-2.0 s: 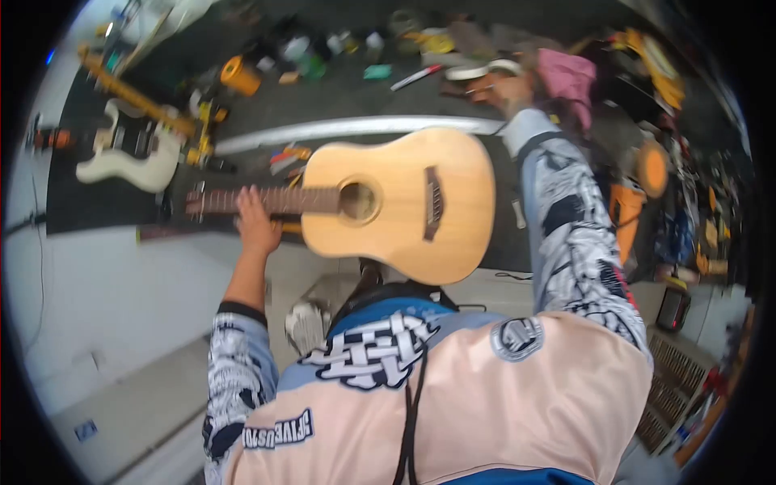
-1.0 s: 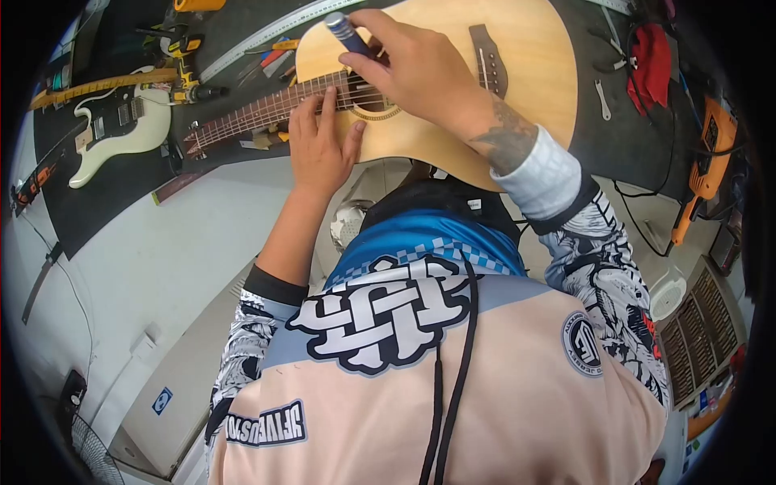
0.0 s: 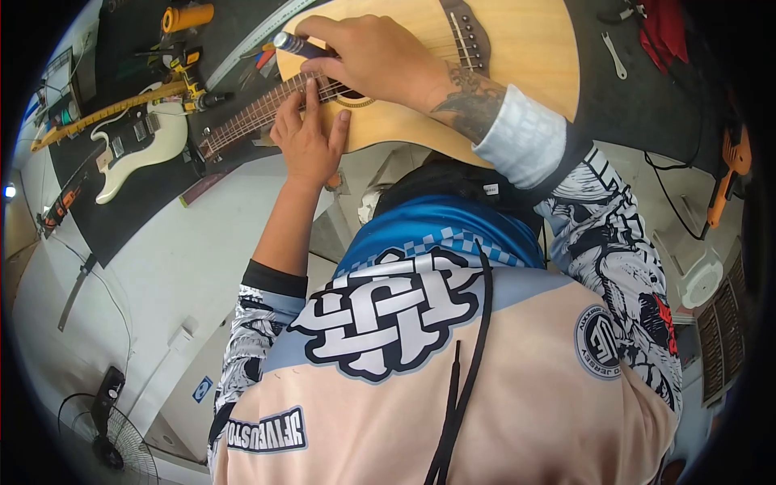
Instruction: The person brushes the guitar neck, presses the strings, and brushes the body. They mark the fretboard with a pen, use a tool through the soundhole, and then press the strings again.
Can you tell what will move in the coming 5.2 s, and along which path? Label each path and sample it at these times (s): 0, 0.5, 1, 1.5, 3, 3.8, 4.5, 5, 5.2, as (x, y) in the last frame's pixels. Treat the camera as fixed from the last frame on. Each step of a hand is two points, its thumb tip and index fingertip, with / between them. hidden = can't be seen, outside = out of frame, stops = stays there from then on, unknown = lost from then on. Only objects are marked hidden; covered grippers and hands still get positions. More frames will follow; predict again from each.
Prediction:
blue-handled screwdriver with silver cap: (301, 47) (293, 50) (306, 52) (324, 47) (351, 92) (359, 104) (357, 106) (361, 102) (362, 100)
right hand: (309, 68)/(306, 36) (296, 66)/(293, 41) (309, 69)/(308, 47) (320, 68)/(320, 42) (353, 86)/(329, 85) (356, 90)/(334, 91) (357, 95)/(335, 91) stops

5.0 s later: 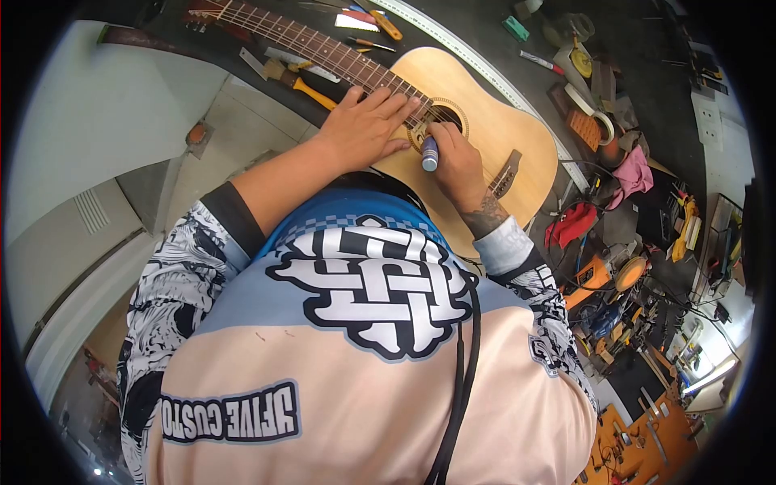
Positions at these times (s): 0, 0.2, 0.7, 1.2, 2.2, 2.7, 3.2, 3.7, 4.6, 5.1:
blue-handled screwdriver with silver cap: (429, 152) (431, 152) (432, 152) (432, 157) (450, 160) (475, 122) (473, 101) (467, 98) (510, 132) (493, 113)
left hand: (404, 143)/(414, 101) (404, 143)/(415, 101) (405, 144)/(415, 101) (404, 143)/(414, 100) (404, 144)/(414, 101) (407, 148)/(423, 103) (397, 141)/(414, 97) (393, 139)/(410, 93) (412, 146)/(425, 100) (421, 148)/(425, 104)
right hand: (428, 145)/(427, 127) (429, 147)/(425, 128) (432, 147)/(424, 126) (433, 150)/(425, 131) (438, 143)/(439, 127) (453, 125)/(463, 117) (458, 115)/(469, 114) (452, 114)/(460, 111) (486, 130)/(492, 122) (473, 120)/(482, 111)

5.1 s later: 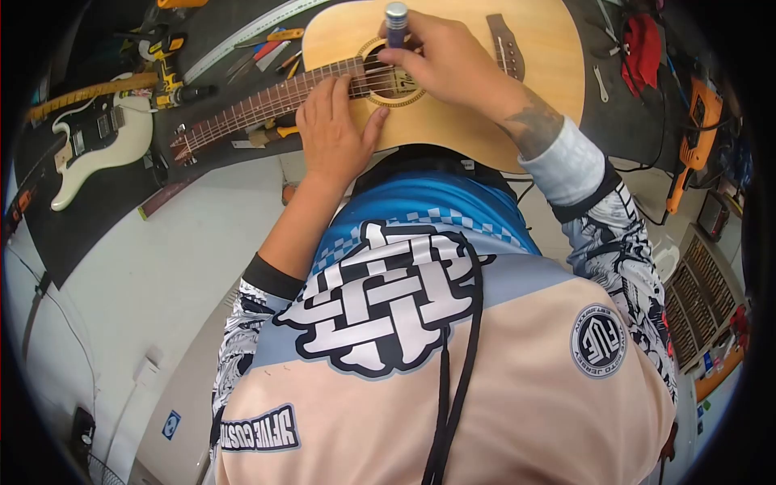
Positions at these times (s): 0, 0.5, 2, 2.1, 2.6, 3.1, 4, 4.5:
blue-handled screwdriver with silver cap: (396, 27) (347, 40) (377, 29) (380, 28) (382, 28) (379, 39) (379, 67) (374, 60)
left hand: (384, 110)/(348, 75) (365, 123)/(333, 80) (378, 107)/(351, 66) (381, 106)/(354, 65) (386, 105)/(357, 63) (384, 110)/(356, 68) (378, 116)/(350, 73) (379, 116)/(350, 73)
right hand: (383, 54)/(389, 34) (361, 66)/(361, 35) (370, 49)/(380, 35) (373, 48)/(383, 31) (376, 48)/(384, 28) (381, 66)/(375, 45) (383, 80)/(373, 70) (382, 77)/(370, 61)

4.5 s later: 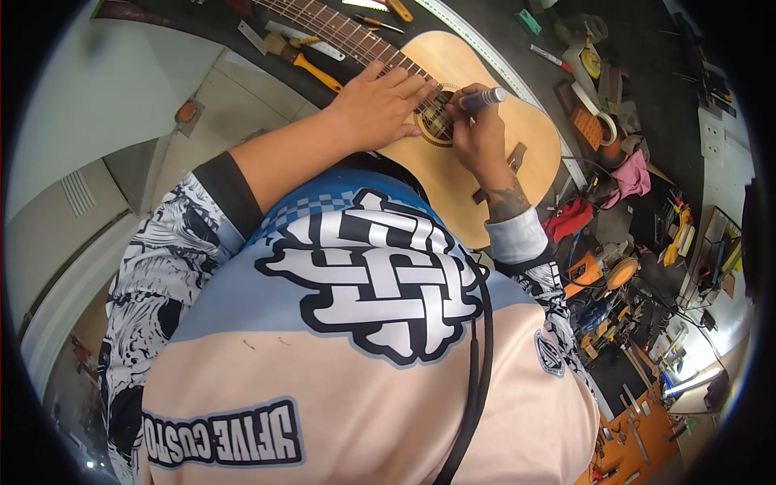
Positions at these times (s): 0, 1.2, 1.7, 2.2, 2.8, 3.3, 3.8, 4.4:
blue-handled screwdriver with silver cap: (480, 99) (539, 15) outside outside outside stops
left hand: (416, 130)/(435, 82) (343, 111)/(346, 67) (251, 197)/(258, 188) (253, 144)/(263, 142) (351, 5)/outside outside outside outside
right hand: (452, 109)/(463, 93) (520, 34)/(528, 20) (486, 24)/(491, 15) (544, 106)/(556, 93) (560, 100)/(575, 79) (573, 102)/(587, 79) (578, 103)/(594, 84) (579, 105)/(594, 85)

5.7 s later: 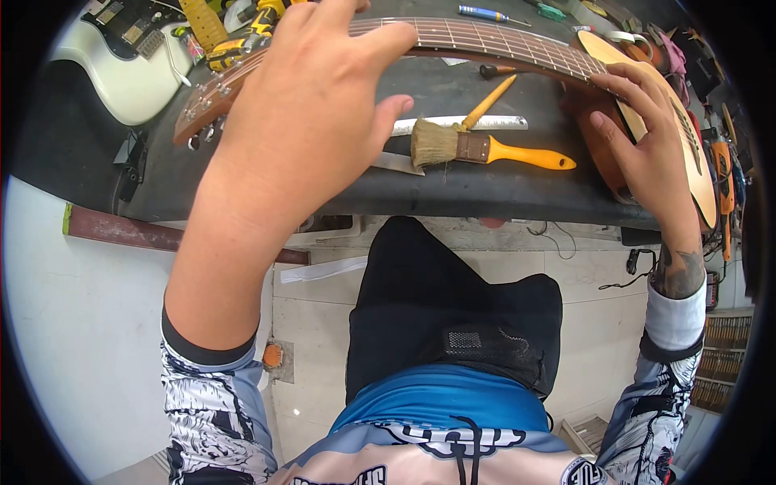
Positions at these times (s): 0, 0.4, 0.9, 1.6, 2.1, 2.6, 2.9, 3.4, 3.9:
left hand: (388, 100)/(395, 33) (384, 89)/(411, 19) (394, 88)/(421, 23) (376, 214)/(389, 158) (265, 243)/(252, 222) (283, 211)/(272, 192) (300, 202)/(292, 180) (301, 192)/(290, 165) (356, 87)/(355, 4)
right hand: (603, 116)/(597, 77) (603, 115)/(598, 77) (603, 115)/(599, 76) (615, 122)/(617, 71) (675, 149)/(666, 117) (674, 144)/(666, 134) (675, 144)/(666, 134) (672, 144)/(666, 134) (606, 116)/(607, 70)

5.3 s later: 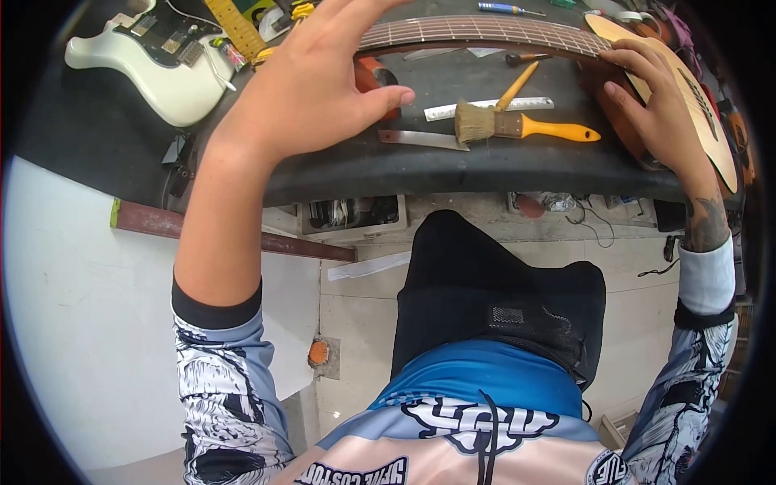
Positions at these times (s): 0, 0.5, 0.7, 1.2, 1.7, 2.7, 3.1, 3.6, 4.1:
left hand: (412, 97)/outside (442, 84)/(439, 25) (455, 85)/(446, 27) (444, 75)/(445, 26) (445, 75)/(449, 26) (424, 82)/(447, 8) (525, 80)/(543, 37) (577, 65)/(592, 48) (589, 64)/(600, 49)

